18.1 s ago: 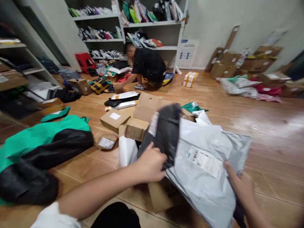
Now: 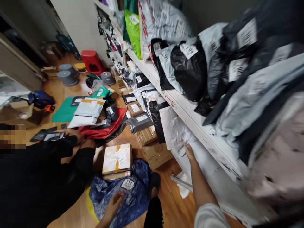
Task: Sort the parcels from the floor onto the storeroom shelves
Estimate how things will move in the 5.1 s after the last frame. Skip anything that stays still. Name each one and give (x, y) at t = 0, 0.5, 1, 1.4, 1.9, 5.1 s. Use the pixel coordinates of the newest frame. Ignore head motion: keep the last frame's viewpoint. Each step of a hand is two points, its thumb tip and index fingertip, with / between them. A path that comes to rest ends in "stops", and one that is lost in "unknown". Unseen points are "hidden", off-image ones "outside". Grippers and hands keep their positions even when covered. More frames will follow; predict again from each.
small glossy black parcel: (189, 68) (189, 68) (189, 68) (189, 68) (189, 68) (188, 33)
left hand: (127, 192)/(126, 191) (148, 193)/(141, 178) (233, 189)/(211, 160) (215, 105)/(191, 99) (201, 70)/(182, 65) (200, 46)/(204, 48)

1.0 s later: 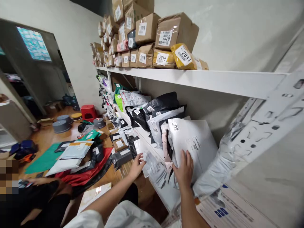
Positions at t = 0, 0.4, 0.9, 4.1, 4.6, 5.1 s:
small glossy black parcel: (140, 117) (140, 117) (140, 117) (140, 104) (145, 110) (143, 106)
left hand: (145, 160)/(143, 154) (145, 132)/(139, 130) (145, 118)/(139, 116) (143, 110)/(145, 110) (150, 116)/(152, 116) (148, 111)/(152, 111)
right hand: (174, 161)/(182, 151) (170, 159)/(173, 152) (142, 124)/(144, 118) unknown

